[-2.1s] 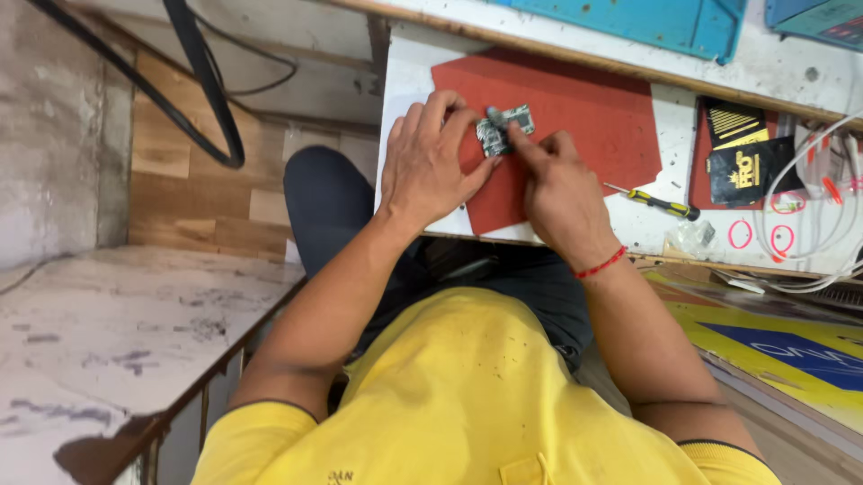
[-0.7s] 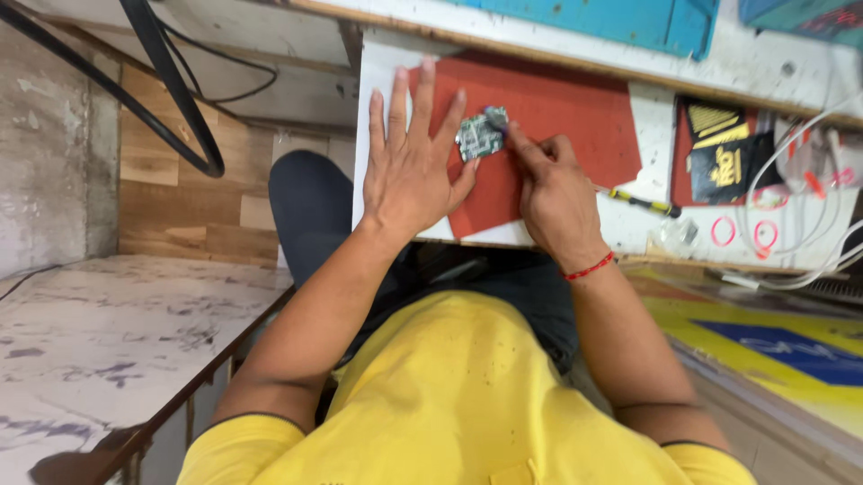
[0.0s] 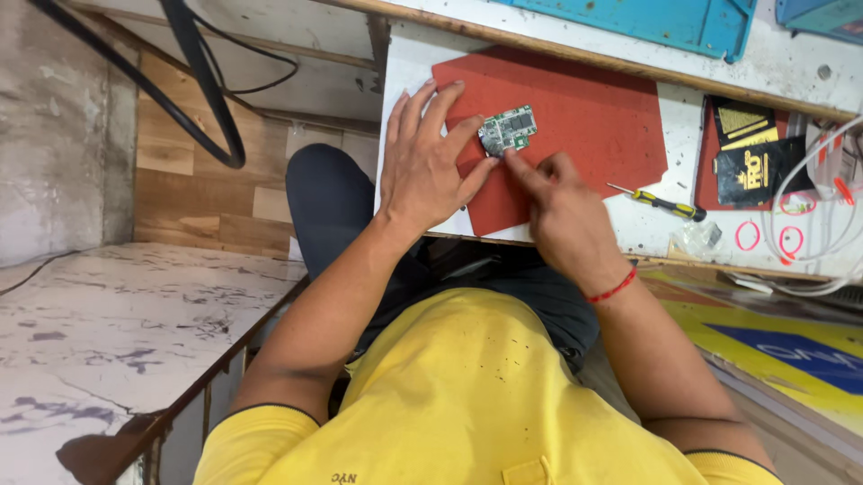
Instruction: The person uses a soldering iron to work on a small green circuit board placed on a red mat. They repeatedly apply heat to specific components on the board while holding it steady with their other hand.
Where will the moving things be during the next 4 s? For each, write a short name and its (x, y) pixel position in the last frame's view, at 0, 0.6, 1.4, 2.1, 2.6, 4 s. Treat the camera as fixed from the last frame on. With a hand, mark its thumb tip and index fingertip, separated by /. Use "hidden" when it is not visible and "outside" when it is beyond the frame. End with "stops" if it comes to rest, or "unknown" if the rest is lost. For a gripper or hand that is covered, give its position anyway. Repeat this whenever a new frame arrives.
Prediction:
small cleaning toothbrush: (495, 144) (524, 124) (514, 134) (521, 133) (522, 136) (491, 140)
left hand: (490, 161)/(480, 119) (490, 171)/(476, 128) (489, 174)/(471, 134) (494, 178)/(478, 136) (494, 162)/(479, 111) (478, 168)/(463, 129)
right hand: (543, 188)/(515, 147) (557, 181)/(529, 140) (555, 181)/(526, 137) (554, 189)/(531, 144) (562, 184)/(535, 139) (536, 189)/(506, 147)

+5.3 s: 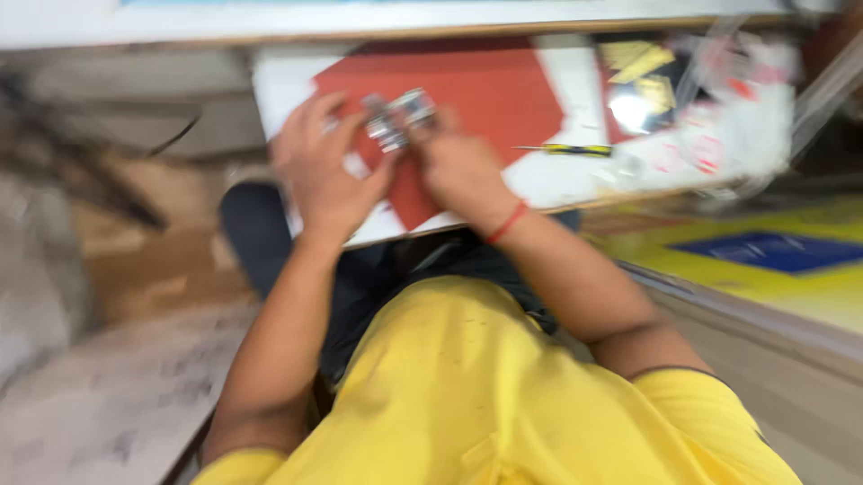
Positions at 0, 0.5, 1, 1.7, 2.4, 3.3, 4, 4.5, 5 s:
small green circuit board: (401, 120) (406, 131) (407, 140) (406, 134) (406, 134) (404, 136) (404, 131) (403, 133) (404, 123)
small cleaning toothbrush: (382, 110) (404, 119) (416, 122) (407, 135) (394, 143) (398, 125) (391, 140) (398, 124) (413, 99)
left hand: (392, 158)/(369, 123) (397, 174)/(373, 141) (401, 175)/(376, 144) (398, 175)/(373, 143) (398, 170)/(372, 133) (400, 173)/(374, 137) (394, 171)/(374, 133) (399, 168)/(374, 133) (398, 160)/(374, 122)
right hand: (429, 163)/(395, 120) (446, 174)/(412, 130) (455, 174)/(422, 128) (447, 178)/(412, 139) (448, 188)/(409, 142) (444, 166)/(411, 126) (440, 193)/(401, 149) (445, 172)/(410, 129) (461, 146)/(431, 99)

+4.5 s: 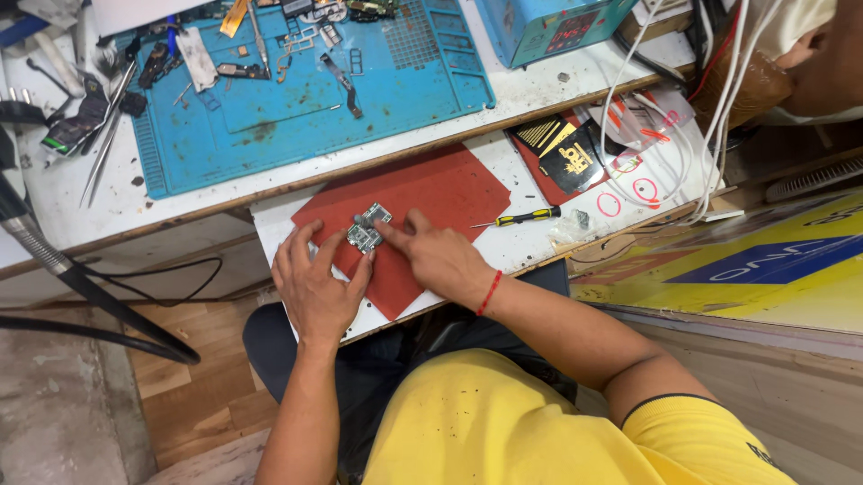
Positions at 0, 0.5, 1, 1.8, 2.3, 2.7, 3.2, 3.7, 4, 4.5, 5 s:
small green circuit board: (368, 228) (366, 220) (356, 213) (361, 216) (359, 220) (354, 229) (356, 224) stops
small cleaning toothbrush: (364, 221) (372, 198) (362, 190) (348, 233) (366, 230) (362, 218) (354, 234) (364, 227) (360, 200) (367, 209) (362, 192)
left hand: (371, 257)/(344, 234) (368, 251)/(341, 225) (361, 242)/(331, 222) (358, 248)/(325, 223) (361, 246)/(326, 222) (361, 252)/(327, 235) (359, 248)/(331, 227) stops
right hand: (413, 251)/(376, 222) (422, 226)/(387, 195) (420, 223)/(378, 197) (405, 243)/(363, 227) (423, 242)/(381, 219) (414, 239)/(375, 214) (415, 244)/(368, 226) (421, 248)/(376, 223) (418, 234)/(375, 212) (420, 232)/(376, 214) (416, 219)/(375, 204)

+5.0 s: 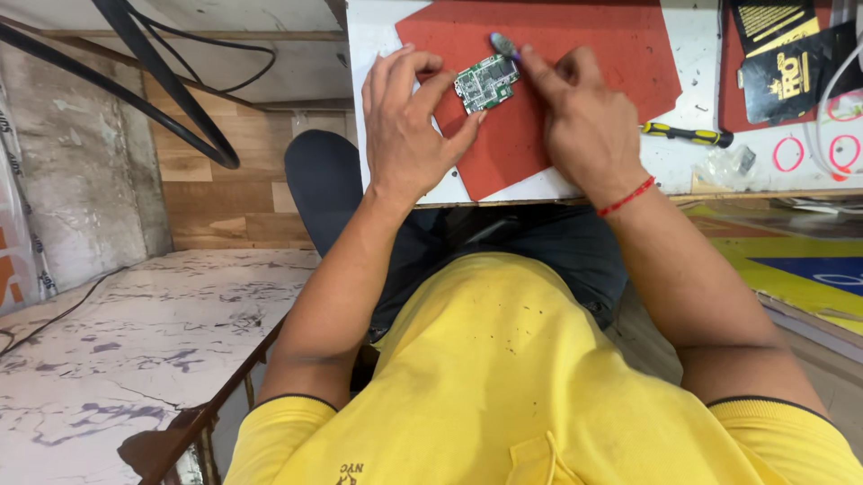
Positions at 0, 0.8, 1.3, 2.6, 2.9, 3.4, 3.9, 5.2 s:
small green circuit board: (485, 84) (487, 101) (492, 190) (470, 85) (471, 69) (475, 74) stops
small cleaning toothbrush: (504, 47) (480, 113) (484, 186) (492, 59) (490, 51) (474, 65) (471, 70) (456, 66)
left hand: (477, 119)/(453, 80) (472, 141)/(451, 94) (477, 220)/(464, 178) (461, 110)/(436, 71) (463, 118)/(439, 77) (464, 113)/(443, 73) (460, 112)/(436, 74) (458, 119)/(433, 60)
right hand: (554, 108)/(513, 70) (531, 165)/(502, 122) (524, 228)/(499, 190) (538, 123)/(500, 81) (546, 96)/(507, 57) (529, 108)/(494, 61) (518, 116)/(487, 71) (509, 119)/(468, 80)

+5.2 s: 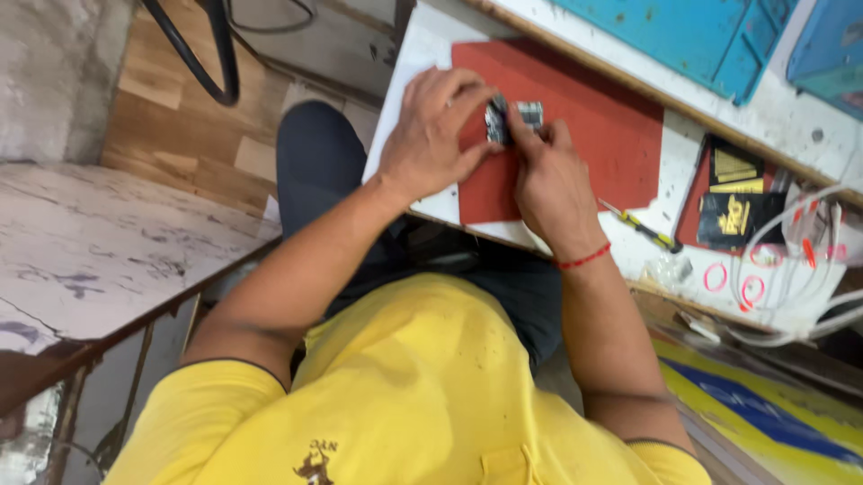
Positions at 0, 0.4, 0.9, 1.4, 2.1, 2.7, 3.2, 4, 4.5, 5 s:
small cleaning toothbrush: (500, 105) (471, 128) (496, 119) (493, 126) (512, 119) (520, 110) (493, 127) (504, 142) (515, 144) (528, 110)
left hand: (488, 151)/(488, 93) (481, 142)/(488, 78) (486, 147)/(484, 96) (487, 155)/(474, 114) (487, 148)/(480, 106) (489, 146)/(480, 103) (485, 151)/(487, 94) (481, 152)/(482, 102) stops
right hand: (530, 166)/(507, 121) (529, 169)/(494, 124) (543, 174)/(518, 125) (536, 176)/(511, 130) (547, 173)/(528, 122) (540, 175)/(527, 125) (517, 191)/(504, 142) (520, 189)/(518, 152) (528, 186)/(526, 146) (554, 171)/(533, 127)

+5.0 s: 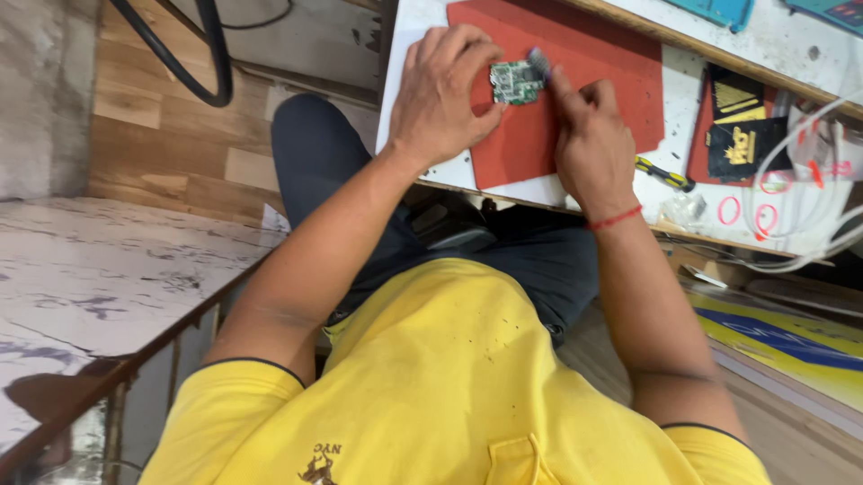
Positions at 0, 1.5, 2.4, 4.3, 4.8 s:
small green circuit board: (516, 81) hidden (538, 77) hidden (531, 75)
small cleaning toothbrush: (541, 63) (535, 61) (520, 57) (527, 69) (524, 77)
right hand: (571, 124)/(547, 81) (571, 119)/(554, 68) (547, 136)/(531, 80) (568, 130)/(549, 88) (562, 136)/(538, 85)

